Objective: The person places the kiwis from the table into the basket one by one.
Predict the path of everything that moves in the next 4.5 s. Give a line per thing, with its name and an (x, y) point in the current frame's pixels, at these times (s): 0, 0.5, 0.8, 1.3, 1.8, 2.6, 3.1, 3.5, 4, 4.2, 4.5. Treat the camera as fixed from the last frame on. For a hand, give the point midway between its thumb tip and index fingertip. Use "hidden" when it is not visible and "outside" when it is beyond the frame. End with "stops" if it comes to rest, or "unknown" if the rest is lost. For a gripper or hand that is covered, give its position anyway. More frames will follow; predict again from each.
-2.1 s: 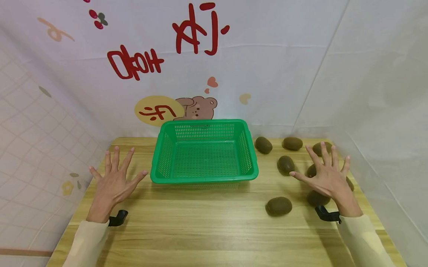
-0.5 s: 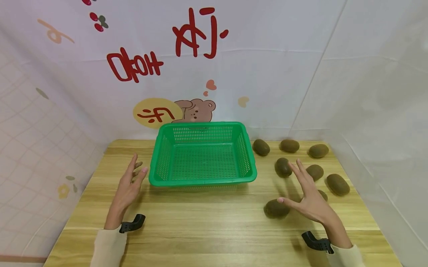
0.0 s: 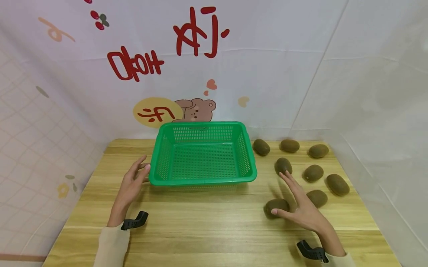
brown kiwi: (276, 208) (276, 208) (277, 208) (276, 209) (277, 206) (276, 194) (276, 182) (272, 172) (262, 164) (256, 161) (250, 159)
right hand: (279, 194) (274, 202) (272, 205) (272, 209) (271, 206) (271, 194) (272, 183) (267, 172) (256, 164) (250, 161) (244, 159)

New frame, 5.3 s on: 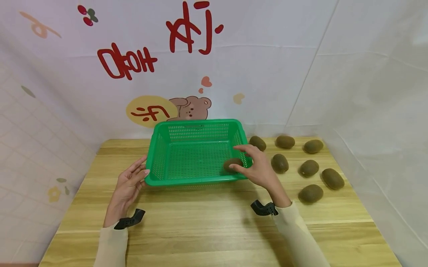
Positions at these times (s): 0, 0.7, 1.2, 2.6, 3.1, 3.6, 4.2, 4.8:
right hand: (232, 158) (244, 155) (256, 150) (279, 154) (283, 159) (282, 160) (281, 157) (279, 153)

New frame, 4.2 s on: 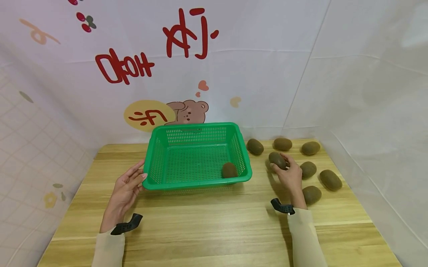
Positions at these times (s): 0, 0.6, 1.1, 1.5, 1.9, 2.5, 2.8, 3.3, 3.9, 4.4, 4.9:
brown kiwi: (277, 160) (275, 156) (272, 154) (269, 153) (262, 152) (253, 154) (248, 154) (234, 158) (218, 164) (174, 156) (174, 156)
right hand: (278, 159) (276, 155) (273, 152) (269, 151) (264, 151) (254, 153) (249, 154) (236, 155) (222, 158) (224, 159) (236, 158)

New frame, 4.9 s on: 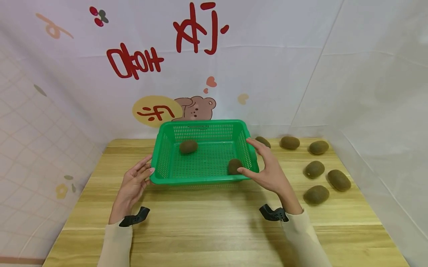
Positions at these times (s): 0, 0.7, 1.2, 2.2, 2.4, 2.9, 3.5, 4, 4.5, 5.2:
brown kiwi: (316, 195) (316, 195) (316, 195) (316, 195) (316, 195) (317, 196) (317, 194) (311, 187) (305, 179) (290, 165)
right hand: (243, 155) (263, 157) (279, 161) (306, 181) (311, 184) (318, 192) (316, 190) (311, 185) (304, 178) (290, 163)

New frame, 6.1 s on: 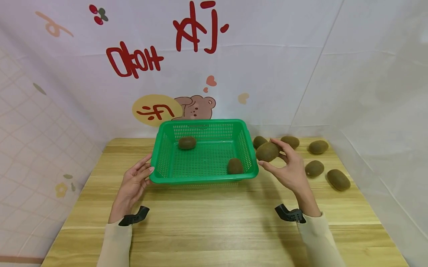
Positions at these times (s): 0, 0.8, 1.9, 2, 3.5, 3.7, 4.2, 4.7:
brown kiwi: (267, 152) (247, 148) (231, 152) (231, 153) (177, 173) stops
right hand: (267, 151) (245, 148) (229, 152) (228, 152) (255, 142) (263, 140) (278, 138) (290, 142)

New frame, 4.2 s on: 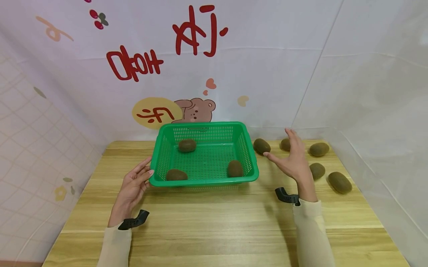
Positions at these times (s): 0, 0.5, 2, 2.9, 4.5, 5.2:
brown kiwi: (316, 171) (316, 171) (315, 171) (313, 168) (297, 154) (283, 152)
right hand: (278, 141) (290, 144) (315, 165) (313, 165) (299, 153) (283, 150)

